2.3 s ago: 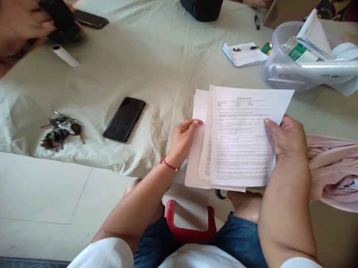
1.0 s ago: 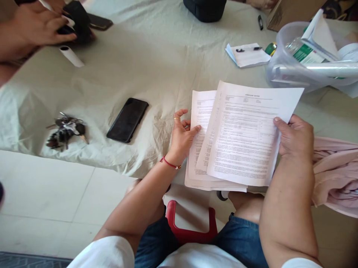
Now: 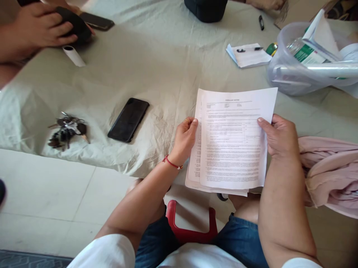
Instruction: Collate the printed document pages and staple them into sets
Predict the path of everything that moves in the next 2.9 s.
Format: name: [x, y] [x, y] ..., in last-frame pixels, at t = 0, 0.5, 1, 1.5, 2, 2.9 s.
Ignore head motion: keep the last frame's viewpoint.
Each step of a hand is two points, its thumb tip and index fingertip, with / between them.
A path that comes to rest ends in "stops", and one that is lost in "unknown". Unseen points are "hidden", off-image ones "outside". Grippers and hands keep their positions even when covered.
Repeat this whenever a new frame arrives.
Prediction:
stack of printed white pages: [229, 140] [234, 139] [234, 139] [232, 139] [227, 139] [222, 143]
right hand: [255, 119]/[257, 117] [267, 118]/[270, 116] [269, 118]/[271, 115] [265, 118]/[266, 115] [255, 117]/[257, 122] [256, 121]/[262, 112]

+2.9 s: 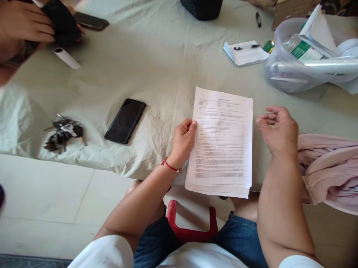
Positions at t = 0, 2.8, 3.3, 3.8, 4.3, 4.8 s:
stack of printed white pages: [221, 142] [263, 87] [259, 79] [258, 69] [264, 65] [247, 90]
left hand: [197, 120]/[199, 128] [207, 135]/[201, 118] [203, 133]/[208, 121] [204, 128]/[210, 116] [208, 117]/[208, 128] [206, 117]/[211, 132]
right hand: [255, 119]/[261, 110] [244, 136]/[247, 117] [243, 132]/[244, 117] unknown

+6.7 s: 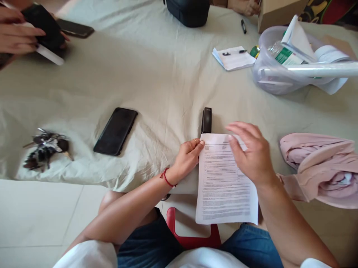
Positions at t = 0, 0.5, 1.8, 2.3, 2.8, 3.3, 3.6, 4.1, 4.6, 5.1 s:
stack of printed white pages: [227, 179] [229, 174] [226, 180] [225, 180] [225, 185] [223, 186] [223, 183] [221, 185] [223, 174] [221, 168]
left hand: [211, 139]/[202, 152] [210, 137]/[204, 151] [208, 139]/[203, 153] [209, 138]/[201, 154] [209, 139]/[205, 151] [208, 138]/[205, 148] [214, 142]/[206, 155] [210, 140]/[204, 149] [206, 138]/[200, 147] [200, 132]/[193, 142]
right hand: [233, 139]/[225, 130] [216, 134]/[207, 130] [211, 141]/[206, 137] [214, 141]/[207, 138] [212, 142]/[214, 149] [215, 139]/[218, 147] [223, 134]/[225, 142] [217, 137]/[220, 145] [246, 140]/[246, 145] [252, 132]/[252, 134]

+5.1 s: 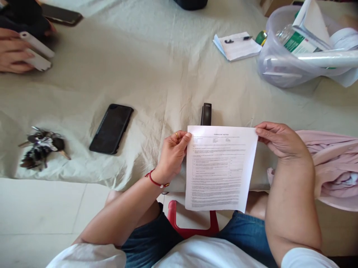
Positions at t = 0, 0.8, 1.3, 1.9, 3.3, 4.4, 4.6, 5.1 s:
stack of printed white pages: [219, 168] [218, 165] [219, 167] [227, 177] [221, 179] stops
left hand: [197, 131]/[191, 141] [193, 127]/[189, 137] [196, 128]/[191, 138] [202, 138]/[199, 145] [197, 139]/[192, 146] [199, 136]/[194, 142] stops
right hand: [253, 130]/[254, 133] [248, 125]/[248, 131] [245, 129]/[249, 137] [245, 128]/[248, 128] [220, 133]/[218, 136] [223, 129]/[218, 126] [218, 124]/[210, 117] [216, 134]/[201, 119]

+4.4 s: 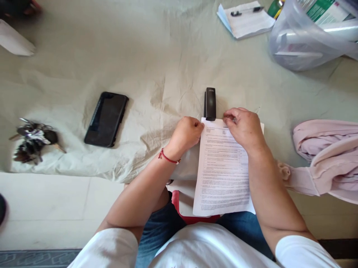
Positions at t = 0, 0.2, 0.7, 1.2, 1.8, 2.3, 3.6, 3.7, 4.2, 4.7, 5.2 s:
stack of printed white pages: [227, 168] [226, 168] [226, 170] [228, 171] [227, 173] [227, 172] [213, 117] [214, 116] [228, 108] [223, 113] [236, 102]
left hand: [201, 127]/[196, 134] [201, 127]/[196, 133] [201, 127]/[197, 133] [202, 127]/[197, 134] [205, 130]/[197, 138] [212, 132]/[208, 142] [200, 108]/[200, 109] [199, 108]/[200, 109] [205, 117]/[205, 120] [202, 110]/[202, 114] [197, 112]/[196, 112]
right hand: [227, 119]/[221, 116] [222, 113]/[213, 106] [220, 125]/[203, 108] [220, 129]/[203, 111] [235, 120]/[228, 113] [240, 139]/[236, 142] [237, 117]/[237, 111] [236, 117]/[238, 109] [250, 115]/[252, 109] [249, 111]/[257, 110] [275, 101]/[287, 99]

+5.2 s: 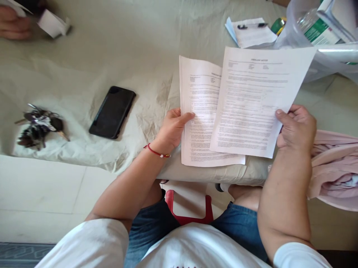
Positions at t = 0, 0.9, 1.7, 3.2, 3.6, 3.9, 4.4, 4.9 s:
stack of printed white pages: [238, 106] [221, 113] [234, 109] [221, 117] [227, 116] [230, 115] [229, 111] [228, 110]
left hand: [201, 112]/[199, 112] [204, 108]/[199, 106] [193, 104]/[194, 110] [198, 105]/[197, 110] [188, 98]/[196, 109] [186, 98]/[194, 110] [190, 98]/[198, 108] [196, 102]/[197, 111]
right hand: [273, 108]/[284, 108] [245, 116]/[254, 115] [267, 115]/[271, 109] [242, 120]/[250, 111] [249, 118]/[255, 110] [254, 117]/[260, 109] [251, 115]/[256, 105] [249, 112]/[256, 105]

